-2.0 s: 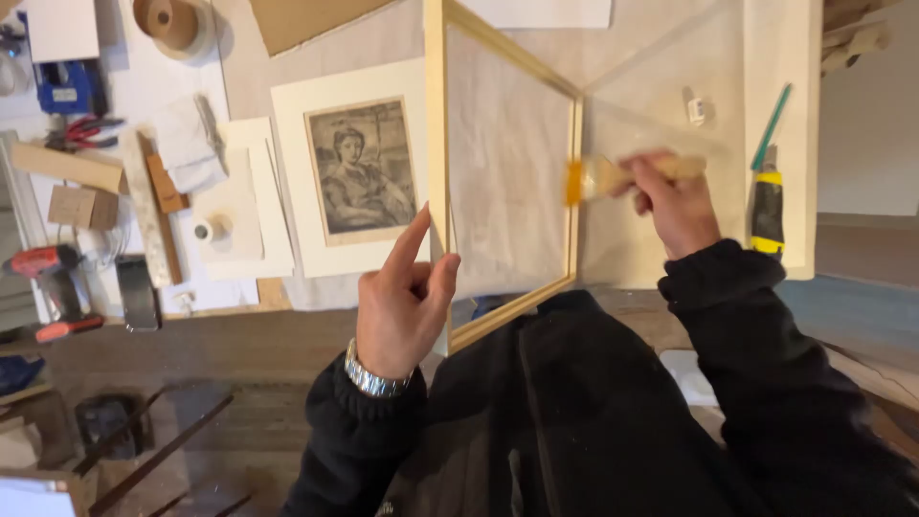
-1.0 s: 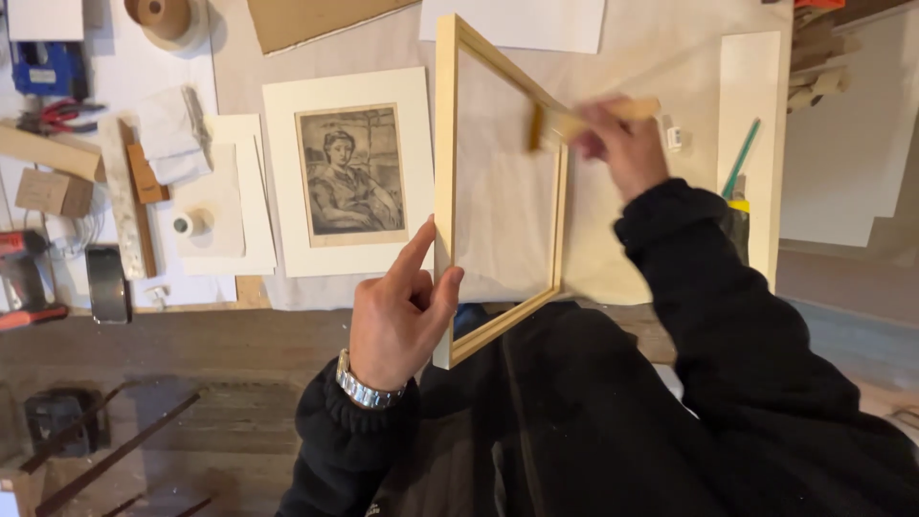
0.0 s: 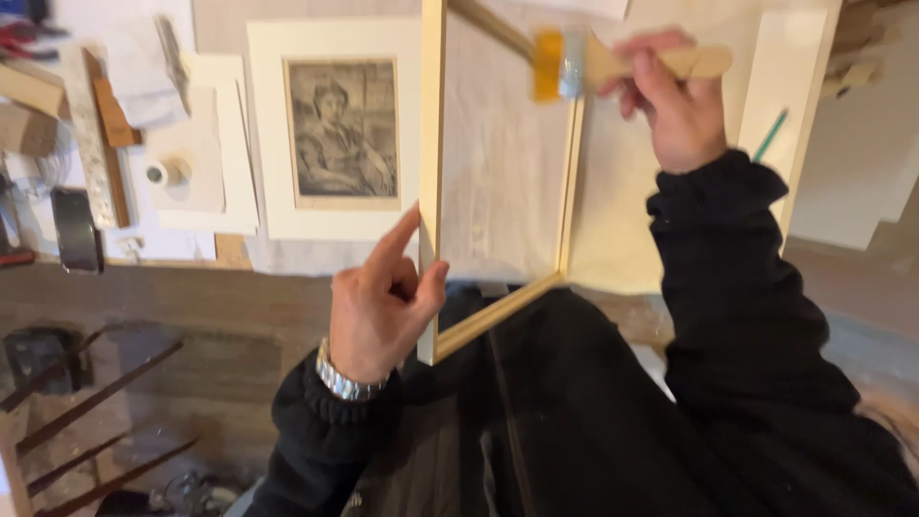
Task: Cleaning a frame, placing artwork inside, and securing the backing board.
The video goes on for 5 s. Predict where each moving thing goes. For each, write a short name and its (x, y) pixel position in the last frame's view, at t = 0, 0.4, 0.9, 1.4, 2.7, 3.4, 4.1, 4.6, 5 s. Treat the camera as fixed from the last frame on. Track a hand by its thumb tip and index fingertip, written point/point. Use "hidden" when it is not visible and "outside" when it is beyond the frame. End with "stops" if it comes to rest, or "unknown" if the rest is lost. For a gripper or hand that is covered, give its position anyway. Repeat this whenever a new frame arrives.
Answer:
light wooden picture frame: (501, 165) (499, 173) (503, 183) (495, 194) (499, 192) (496, 173) (500, 156) (508, 145) (512, 144)
flat brush with wooden handle: (620, 63) (599, 92) (599, 165) (620, 164) (624, 260) (536, 294) (664, 172) (622, 100) (661, 208)
left hand: (438, 269)/(415, 204) (449, 266)/(423, 198) (466, 270)/(437, 197) (452, 264)/(421, 195) (447, 258)/(413, 187) (440, 250)/(408, 182) (438, 240)/(409, 169) (450, 236)/(419, 163) (457, 239)/(429, 163)
right hand: (646, 54)/(626, 53) (633, 92)/(614, 86) (616, 161)/(605, 157) (642, 165)/(628, 163) (624, 257)/(616, 253) (562, 291)/(546, 285) (681, 184)/(660, 173) (639, 84)/(617, 96) (682, 200)/(658, 208)

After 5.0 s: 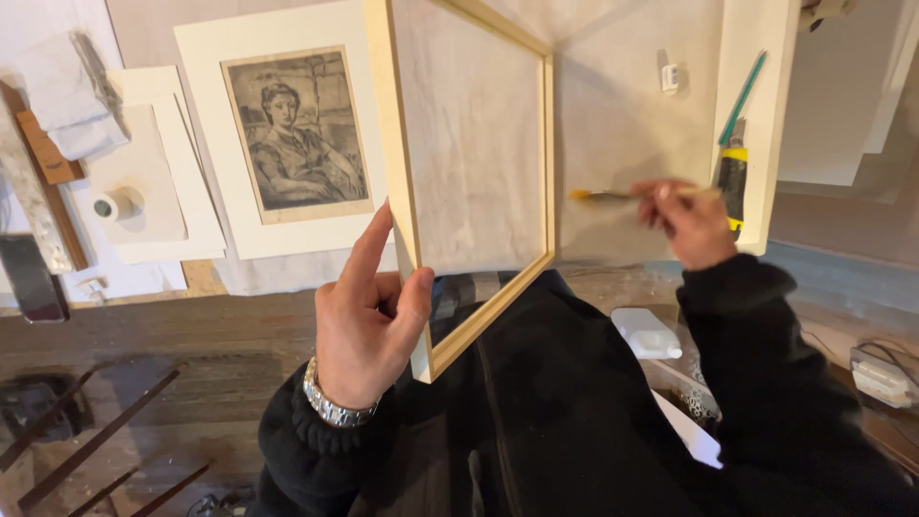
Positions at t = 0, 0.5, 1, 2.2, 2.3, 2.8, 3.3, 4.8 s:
light wooden picture frame: (470, 165) (470, 158) (469, 167) (471, 199) (471, 200) (455, 194) (456, 190) (452, 186)
flat brush with wooden handle: (639, 195) (596, 75) (591, 224) (524, 316) (518, 326) (578, 254) (576, 248) (500, 165)
left hand: (423, 273)/(383, 195) (422, 274)/(379, 198) (423, 267)/(381, 191) (417, 275)/(377, 203) (417, 276)/(377, 202) (394, 279)/(351, 211) (408, 283)/(364, 205) (399, 285)/(358, 208)
right hand: (660, 186)/(636, 195) (616, 71)/(595, 69) (610, 210)/(589, 218) (557, 310)/(532, 305) (543, 318)/(523, 311) (583, 248)/(574, 249) (571, 245)/(575, 246) (531, 151)/(515, 153)

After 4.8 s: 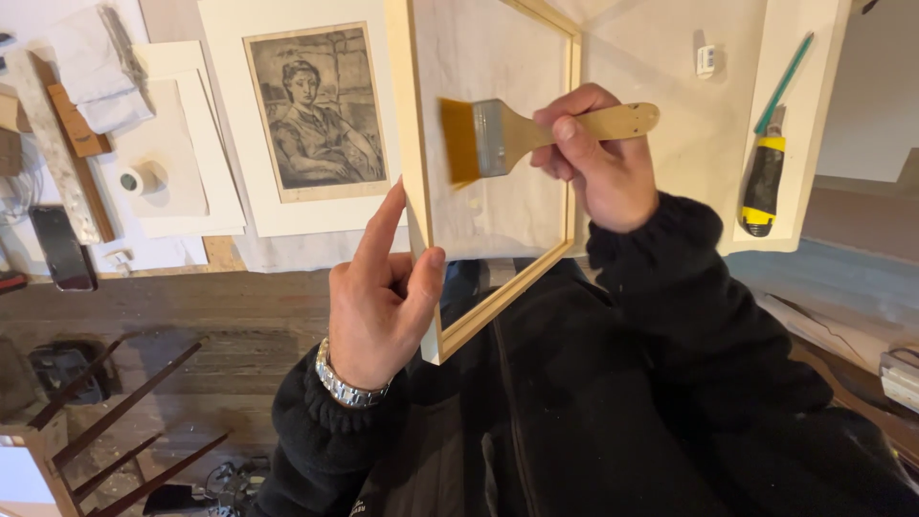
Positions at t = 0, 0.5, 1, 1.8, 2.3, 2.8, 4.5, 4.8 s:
light wooden picture frame: (491, 151) (485, 151) (464, 160) (459, 184) (479, 217) (501, 234) (571, 247) (563, 293)
flat brush with wooden handle: (538, 132) (549, 29) (708, 33) (654, 88) stops
matted portrait print: (316, 112) (316, 112) (316, 112) (316, 112) (322, 150) (327, 154) hidden (698, 317)
left hand: (436, 251)/(395, 172) (431, 259)/(393, 179) (401, 267)/(363, 196) (301, 200)/(277, 163) (267, 99)/(266, 58) (295, 71)/(284, 17) unknown
right hand: (571, 117)/(553, 121) (590, 18)/(563, 19) outside (456, 297)/(450, 230) (463, 263)/(475, 240) (484, 288)/(497, 277) (502, 370)/(506, 328) (489, 370)/(497, 330)

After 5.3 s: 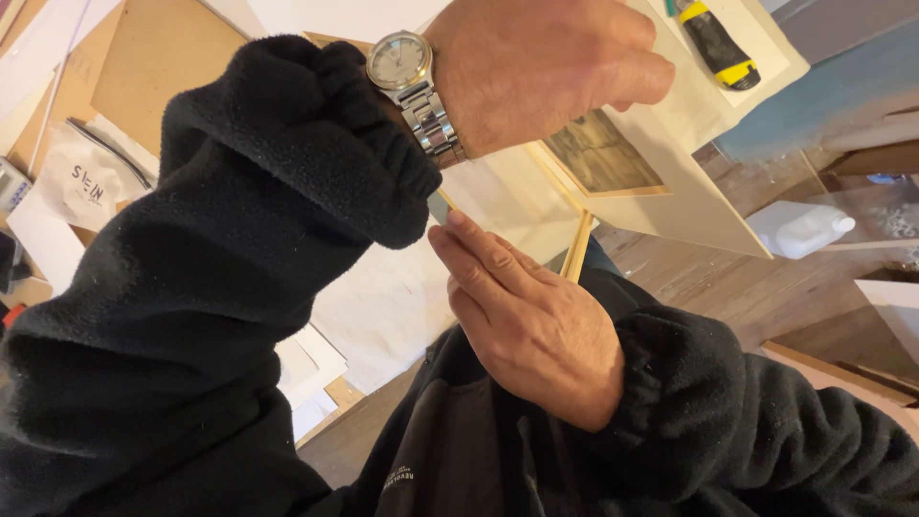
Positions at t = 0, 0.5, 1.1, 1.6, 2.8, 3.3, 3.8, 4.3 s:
light wooden picture frame: (505, 194) (504, 188) (501, 179) (479, 169) (416, 207) (452, 194) (447, 189) (444, 191)
matted portrait print: (610, 144) (585, 144) (570, 143) (520, 164) (418, 207) (452, 198) (445, 191) (442, 192)
left hand: (613, 81)/(613, 87) (577, 92)/(584, 91) (571, 98)/(582, 86) (481, 160)/(477, 161) (367, 273)/(348, 253) (396, 280)/(382, 267) (419, 307)/(388, 281) (432, 304)/(394, 280)
right hand: (476, 314)/(464, 270) (481, 310)/(475, 275) (488, 312)/(486, 284) (483, 311)/(481, 282) (466, 294)/(474, 245) (569, 172)/(567, 146) (574, 188)/(550, 160) (573, 206)/(543, 160)

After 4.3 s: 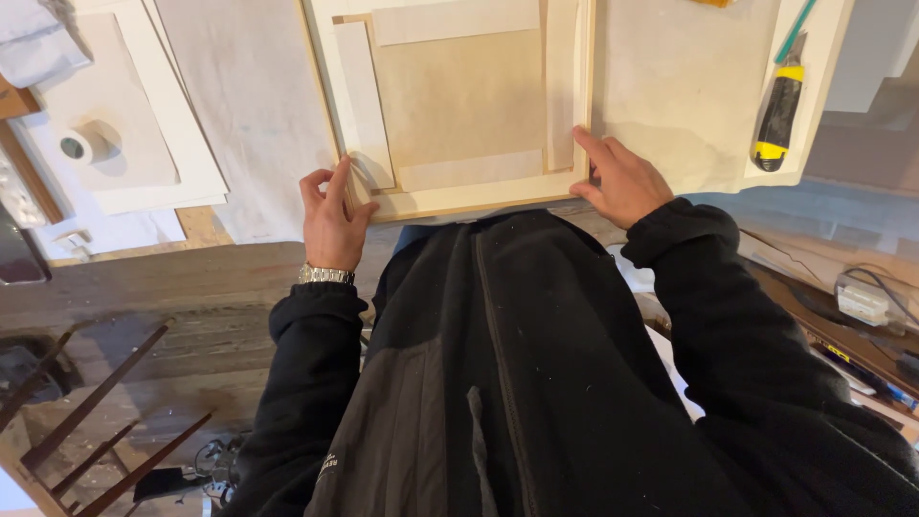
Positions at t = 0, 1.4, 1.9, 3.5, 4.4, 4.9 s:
left hand: (372, 207)/(344, 156) (353, 206)/(337, 146) (339, 80)/(304, 17) outside outside (443, 53)/outside
right hand: (575, 191)/(577, 130) (581, 184)/(583, 115) (549, 96)/outside unknown

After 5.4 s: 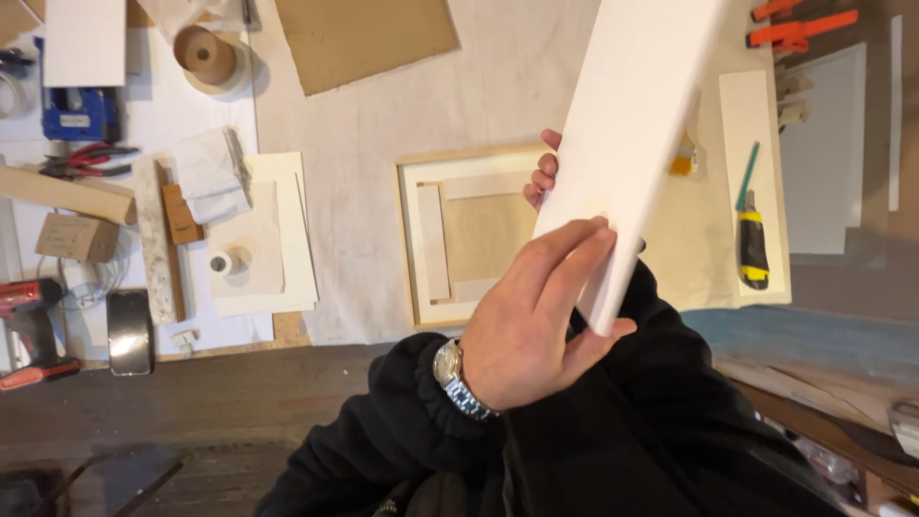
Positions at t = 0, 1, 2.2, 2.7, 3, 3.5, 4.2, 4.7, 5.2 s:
white backing board: (632, 144) (542, 48) (554, 187) (525, 148) (612, 123) (586, 146) (623, 149) (522, 146) (505, 218)
left hand: (623, 315)/(598, 225) (550, 204)/(541, 150) (349, 230)/(366, 214) (499, 268)/(491, 231) (611, 298)/(592, 224) (619, 301)/(577, 217) (495, 236)/(514, 214) (408, 192)/(398, 176) (410, 243)/(398, 226)
right hand: (589, 143)/(545, 139) (526, 176)/(507, 163) (640, 111)/(667, 122) (642, 77)/(649, 51) (623, 88)/(602, 51) (581, 96)/(565, 70) (650, 125)/(649, 100) (643, 169)/(650, 153) (596, 237)/(602, 217)

